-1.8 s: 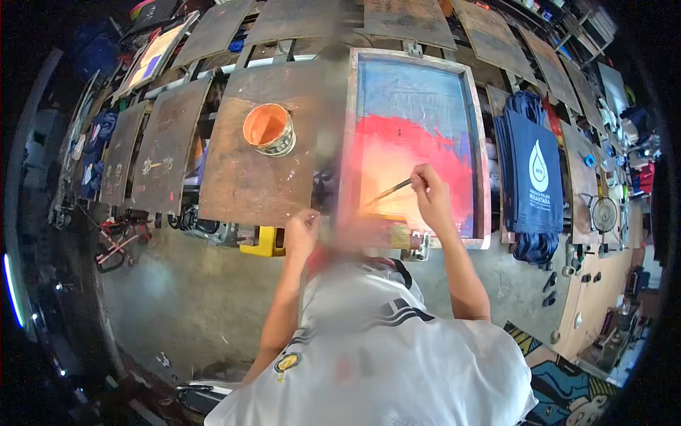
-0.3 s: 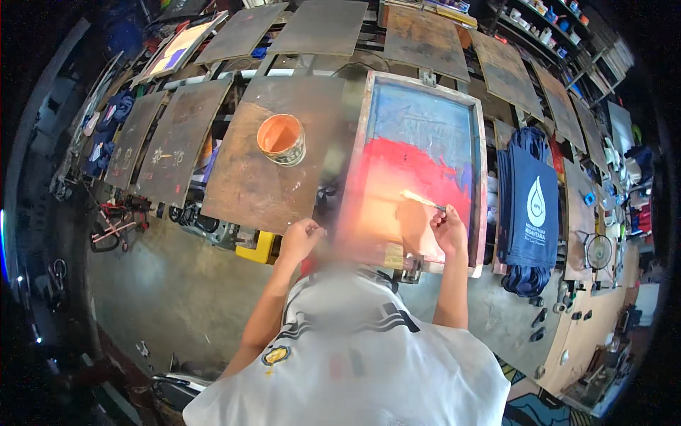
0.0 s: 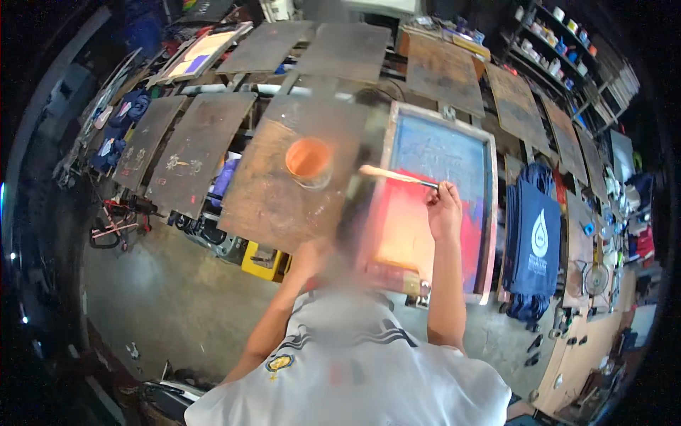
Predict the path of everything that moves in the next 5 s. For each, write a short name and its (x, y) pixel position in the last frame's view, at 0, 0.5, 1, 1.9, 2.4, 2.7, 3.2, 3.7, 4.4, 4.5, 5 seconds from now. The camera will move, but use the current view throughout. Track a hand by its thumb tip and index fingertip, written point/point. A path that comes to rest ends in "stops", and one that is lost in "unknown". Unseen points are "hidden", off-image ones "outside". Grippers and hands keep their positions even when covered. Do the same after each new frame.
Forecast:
black-handled ink spatula: (402, 178) (317, 154) (320, 142) stops
wooden squeegee: (392, 276) (392, 276) (392, 276) (389, 269) (396, 231) (393, 238) (407, 246) (412, 250) (404, 251) stops
left hand: (330, 250)/(328, 247) (285, 245)/(281, 239) (295, 249)/(291, 243) (371, 273)/(371, 258) (390, 242)/(381, 234) (392, 260)/(382, 253) (413, 271)/(404, 260) (412, 271)/(404, 257) (400, 273)/(394, 261) (399, 274)/(393, 262) (396, 269)/(390, 258)
right hand: (443, 183)/(441, 185) (313, 141)/(317, 138) (333, 138)/(338, 127) (403, 274)/(402, 260) (421, 226)/(414, 220) (415, 227)/(402, 224) (421, 232)/(412, 230) (426, 237)/(420, 232) stops

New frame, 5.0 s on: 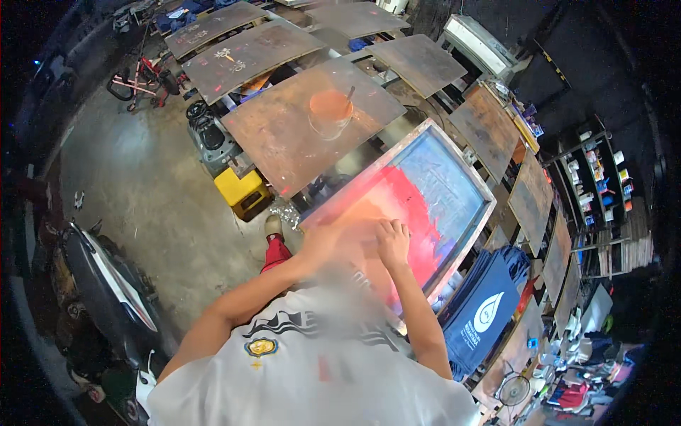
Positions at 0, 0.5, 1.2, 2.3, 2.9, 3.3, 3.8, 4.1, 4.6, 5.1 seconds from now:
wooden squeegee: (358, 234) (352, 245) (352, 244) (357, 216) (362, 221) (359, 223) (357, 207) (364, 239) (353, 213) (376, 253)
left hand: (343, 244)/(344, 231) (334, 240)/(339, 235) (331, 253)/(333, 241) (356, 240)/(346, 227) (361, 249)/(355, 234) (350, 249)/(347, 239) (353, 233)/(352, 219) (362, 257)/(358, 245) (348, 233)/(344, 222) (367, 275)/(361, 262)
right hand: (381, 235)/(378, 228) (375, 248)/(374, 245) (376, 249)/(375, 245) (377, 217)/(367, 212) (382, 223)/(374, 217) (378, 223)/(372, 217) (377, 211)/(369, 206) (380, 229)/(378, 225) (377, 212)/(372, 208) (391, 248)/(388, 241)

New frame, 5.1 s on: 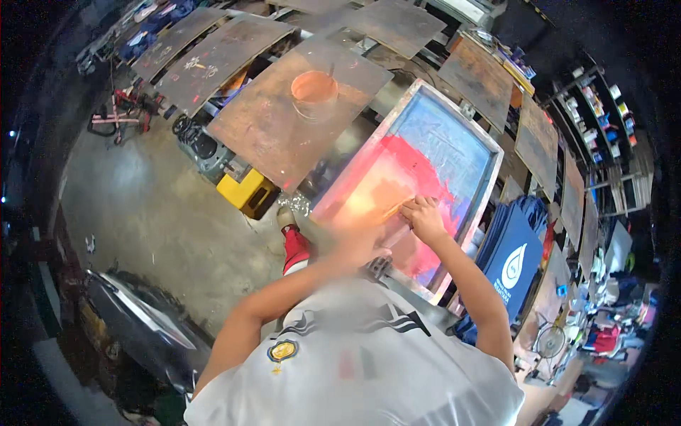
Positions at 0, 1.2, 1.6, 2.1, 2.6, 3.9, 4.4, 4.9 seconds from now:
wooden squeegee: (392, 227) (401, 246) (387, 231) (376, 200) (375, 217) (379, 200) (396, 173) (363, 172)
left hand: (387, 252)/(378, 240) (380, 250)/(394, 239) (378, 239)/(379, 229) (362, 196)/(371, 191) (362, 242)/(363, 227) (371, 205)/(378, 190) (383, 166)/(397, 152) (354, 179)/(351, 159)
right hand: (406, 218)/(402, 211) (415, 258)/(414, 247) (397, 244)/(396, 233) (390, 219)/(389, 210) (391, 229)/(382, 220) (394, 220)/(396, 216) (397, 192)/(411, 185) (378, 182)/(381, 167)

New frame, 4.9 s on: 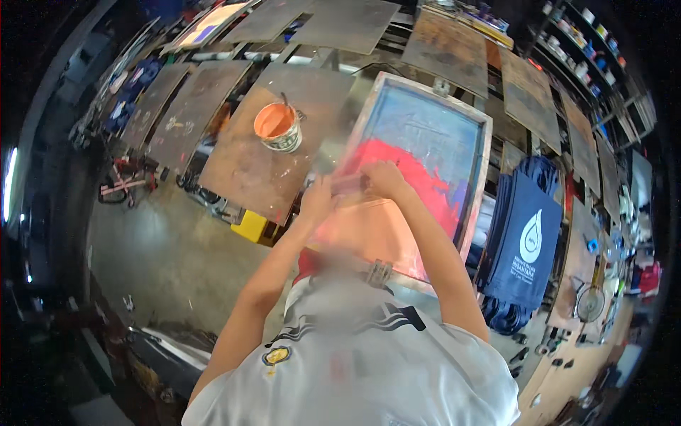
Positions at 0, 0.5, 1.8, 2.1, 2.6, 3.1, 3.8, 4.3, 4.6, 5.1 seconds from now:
wooden squeegee: (349, 186) (372, 234) (374, 228) (362, 238) (373, 210) (360, 233) (357, 237) (355, 231) (363, 216) (352, 234)
left hand: (341, 196)/(333, 177) (358, 251)/(359, 231) (359, 223)/(369, 212) (341, 228)/(355, 218) (354, 205)/(364, 198) (349, 218)/(351, 212) (340, 237)/(344, 225) (338, 240)/(341, 221) (353, 221)/(359, 201) (335, 245)/(340, 224)
right hand: (366, 192)/(366, 176) (395, 236)/(391, 227) (397, 242)/(397, 238) (381, 250)/(383, 247) (384, 225)/(386, 225) (379, 242)/(383, 239) (377, 246)/(380, 244) (366, 248)/(372, 233) (368, 234)/(380, 222) (359, 250)/(370, 241)

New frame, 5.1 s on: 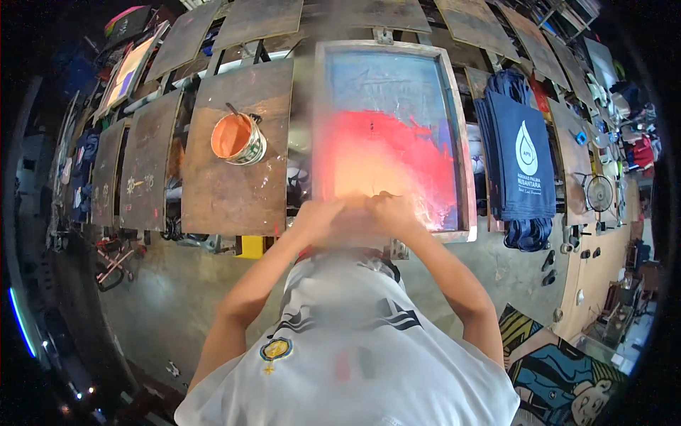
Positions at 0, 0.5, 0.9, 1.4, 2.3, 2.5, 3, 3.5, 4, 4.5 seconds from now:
wooden squeegee: (355, 213) (362, 194) (348, 211) (365, 194) (384, 189) (377, 184) (353, 158) (364, 211) (362, 214) (365, 177)
left hand: (344, 231)/(339, 208) (346, 193)/(354, 181) (340, 216)/(345, 197) (358, 185)/(366, 173) (368, 177)/(385, 169) (361, 178)/(370, 161) (338, 166)/(329, 153) (336, 220)/(333, 208) (343, 222)/(337, 208) (328, 194)/(322, 180)
right hand: (369, 225)/(376, 212) (375, 210)/(386, 203) (370, 221)/(374, 210) (379, 211)/(385, 208) (378, 213)/(390, 213) (388, 202)/(396, 198) (374, 157)/(374, 154) (387, 211)/(385, 208) (384, 211)/(387, 210) (375, 200)/(391, 196)

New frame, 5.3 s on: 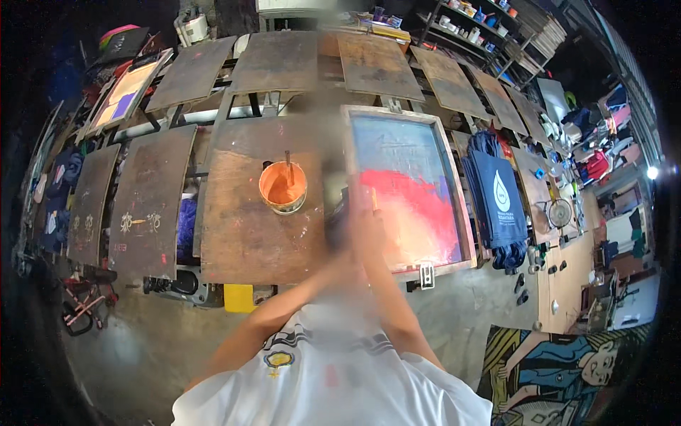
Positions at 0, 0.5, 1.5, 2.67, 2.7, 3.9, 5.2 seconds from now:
left hand: (366, 267)/(365, 254) (368, 261)/(365, 253) (347, 258)/(344, 258) (337, 252)/(335, 255) (337, 252)/(334, 254) (339, 253)/(333, 254) (338, 253)/(333, 268)
right hand: (354, 224)/(364, 218) (369, 246)/(376, 237) (457, 248)/(469, 230) (459, 244)/(466, 228) (459, 244)/(466, 228) (463, 244)/(469, 228) (456, 239)/(461, 241)

